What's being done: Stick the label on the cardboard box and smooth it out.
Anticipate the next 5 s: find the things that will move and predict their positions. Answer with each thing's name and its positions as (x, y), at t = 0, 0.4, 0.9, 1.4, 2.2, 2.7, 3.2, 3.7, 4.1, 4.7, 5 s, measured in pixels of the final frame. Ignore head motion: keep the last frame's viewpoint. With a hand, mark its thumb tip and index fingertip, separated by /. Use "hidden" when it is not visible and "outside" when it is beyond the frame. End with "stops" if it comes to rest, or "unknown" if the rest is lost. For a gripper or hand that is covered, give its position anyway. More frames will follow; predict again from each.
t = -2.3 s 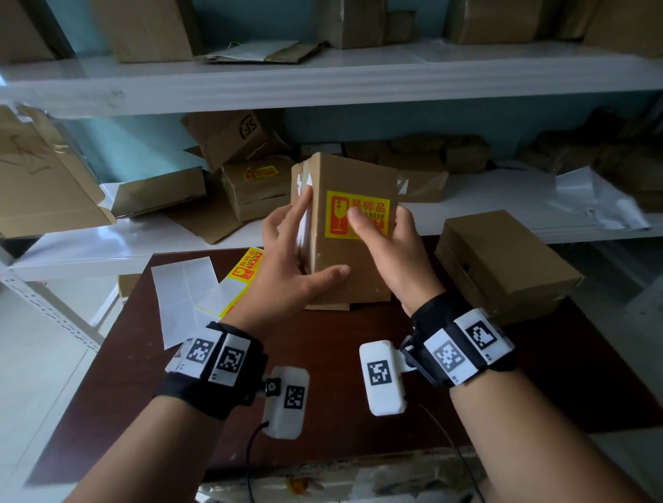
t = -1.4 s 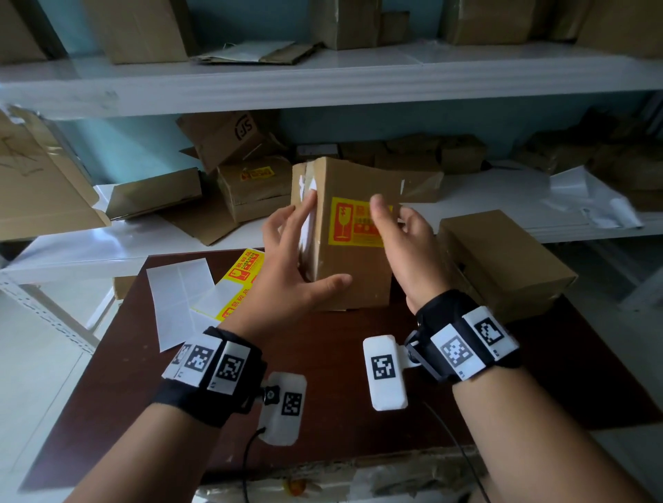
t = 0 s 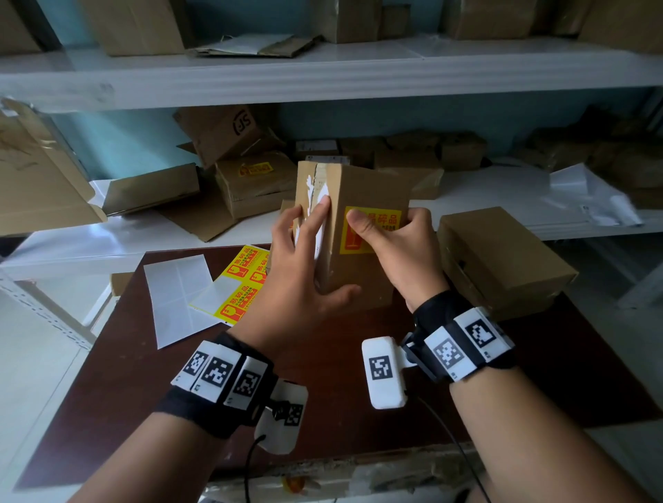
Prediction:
small cardboard box with yellow label and torn white label: (352, 236) (351, 234) (303, 227) (300, 235) (300, 239) (289, 246) (297, 246) (338, 239) (336, 241) (329, 239) (324, 234)
left hand: (360, 291)/(325, 200) (353, 282)/(312, 193) (308, 221)/(271, 196) (270, 212)/(281, 208) (296, 216)/(281, 212) (283, 202)/(257, 205) (261, 206)/(266, 197) (325, 247)/(303, 177) (320, 249)/(300, 178) (308, 242)/(288, 181) (307, 234)/(282, 177)
right hand: (351, 211)/(389, 212) (394, 200)/(390, 216) (326, 248)/(352, 192) (323, 258)/(350, 201) (326, 256)/(350, 204) (315, 268)/(337, 210) (316, 256)/(343, 210) (366, 211)/(373, 218) (382, 214)/(371, 220) (366, 227)/(362, 217) (350, 240)/(358, 205)

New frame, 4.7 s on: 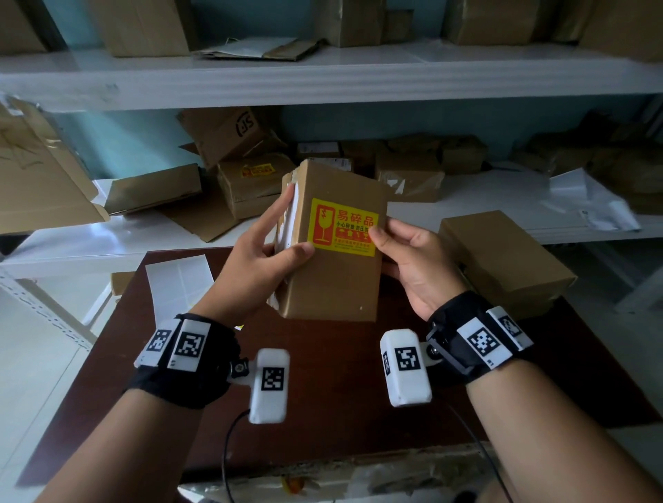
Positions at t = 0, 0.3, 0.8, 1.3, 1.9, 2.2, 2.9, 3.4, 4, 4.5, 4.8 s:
small cardboard box with yellow label and torn white label: (331, 241) (327, 235) (329, 239) (343, 269) (346, 286) (343, 290) (346, 291) (339, 282) (337, 244) (341, 213) (411, 207)
left hand: (312, 243)/(292, 183) (310, 235)/(286, 179) (312, 242)/(291, 185) (336, 262)/(328, 200) (346, 286)/(341, 221) (340, 288)/(341, 224) (342, 291)/(341, 226) (340, 280)/(332, 218) (312, 239)/(305, 195) (305, 209)/(300, 181) (279, 245)/(273, 220)
right hand: (368, 230)/(365, 220) (352, 242)/(361, 208) (361, 240)/(362, 223) (339, 251)/(383, 163) (347, 259)/(356, 217) (366, 238)/(367, 213) (361, 244)/(364, 213) (354, 239)/(359, 220) (396, 231)/(394, 191) (376, 228)/(368, 218) (432, 210)/(439, 213)

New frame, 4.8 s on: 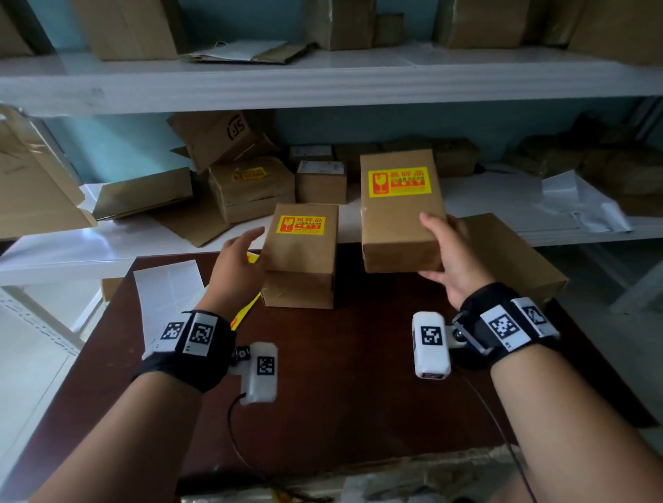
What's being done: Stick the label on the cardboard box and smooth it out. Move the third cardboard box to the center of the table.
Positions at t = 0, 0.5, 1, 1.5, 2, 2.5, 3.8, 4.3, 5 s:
small cardboard box with yellow label and torn white label: (402, 211) (386, 256) (377, 255) (378, 255) (381, 245) stops
cardboard box with yellow label: (300, 254) (307, 256) (311, 255) (313, 256) (309, 241) stops
plain cardboard box: (506, 261) (506, 261) (506, 261) (506, 261) (506, 261) (499, 269) (451, 219) (335, 348) (330, 365)
left hand: (268, 250)/(263, 225) (279, 262)/(284, 245) (286, 264)/(289, 247) (286, 260)/(289, 244) (357, 253)/(368, 241) (481, 282)/(483, 284) (424, 202)/(400, 220) (295, 326)/(292, 311) (294, 345)/(298, 354)
right hand: (422, 214)/(430, 216) (400, 245)/(410, 257) (397, 249)/(399, 261) (400, 234)/(406, 228) (467, 232)/(469, 223) (525, 268)/(548, 258) (497, 207)/(489, 202) (374, 328)/(385, 314) (356, 353)/(372, 334)

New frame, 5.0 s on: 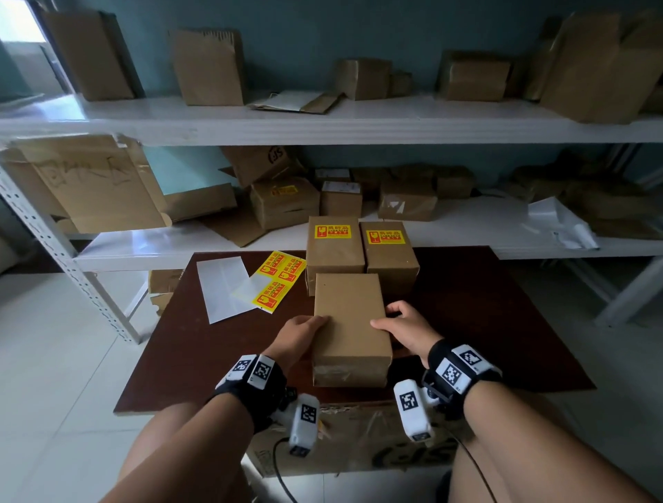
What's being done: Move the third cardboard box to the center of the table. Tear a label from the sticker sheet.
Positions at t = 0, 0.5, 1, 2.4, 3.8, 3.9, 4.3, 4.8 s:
plain cardboard box: (351, 329) (349, 333) (350, 336) (346, 351) stops
sheet of yellow fragile stickers: (270, 281) (270, 281) (272, 280) (338, 312) (342, 306) stops
left hand: (325, 315)/(327, 324) (288, 297)/(285, 303) (273, 293)/(242, 283) (331, 275)/(335, 280) (347, 264)/(350, 268) (347, 265)/(350, 269) (354, 267)/(355, 269) (348, 262)/(350, 264)
right hand: (370, 320)/(382, 311) (373, 286)/(387, 285) (365, 291)/(372, 271) (373, 277)/(368, 276) (354, 270)/(358, 271) (352, 269)/(360, 273) (352, 265)/(359, 274) (356, 266)/(359, 266)

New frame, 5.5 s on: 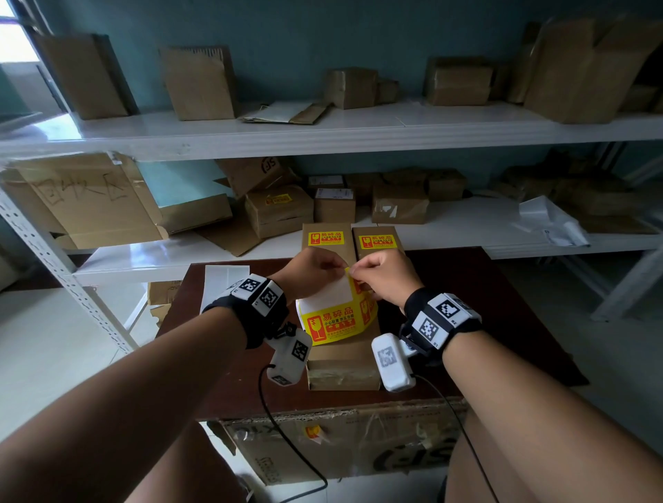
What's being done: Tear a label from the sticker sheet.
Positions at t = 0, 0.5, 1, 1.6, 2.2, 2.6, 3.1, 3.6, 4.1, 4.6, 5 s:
sheet of yellow fragile stickers: (335, 308) (335, 310) (336, 311) (335, 310) (333, 304) (327, 299) (327, 285) (331, 283) (326, 280) stops
left hand: (340, 268)/(344, 269) (341, 268)/(345, 271) (346, 272)/(350, 273) (347, 272)/(349, 272) (347, 270)/(350, 271) (341, 261)/(344, 261) (331, 253)/(336, 256) (330, 246)/(336, 249) stops
right hand: (348, 269)/(350, 272) (349, 275)/(351, 276) (347, 267)/(354, 275) (351, 271)/(354, 276) (350, 271)/(352, 275) (348, 261)/(348, 265) (344, 250)/(342, 256) (341, 249)/(338, 245) (337, 251)/(341, 254) (343, 250)/(339, 250) (343, 254)/(342, 250)

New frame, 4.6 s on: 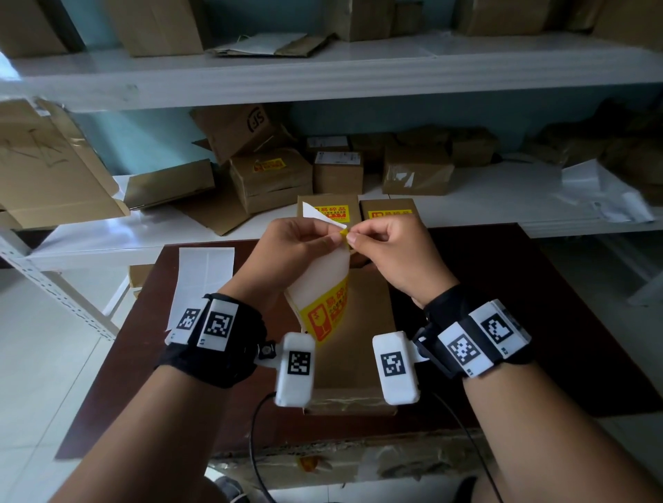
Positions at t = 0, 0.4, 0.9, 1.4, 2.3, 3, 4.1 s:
sheet of yellow fragile stickers: (320, 282) (321, 280) (322, 280) (319, 281) (322, 280) (335, 258) (333, 244)
left hand: (339, 235)/(342, 240) (337, 232)/(341, 237) (337, 235)/(345, 241) (335, 234)/(343, 241) (337, 236)/(345, 241) (319, 230)/(328, 231) (307, 227)/(305, 202)
right hand: (349, 233)/(343, 233) (349, 239)/(347, 234) (348, 235)/(350, 241) (352, 231)/(348, 238) (342, 235)/(343, 236) (358, 227)/(366, 209) (361, 234)/(357, 232)

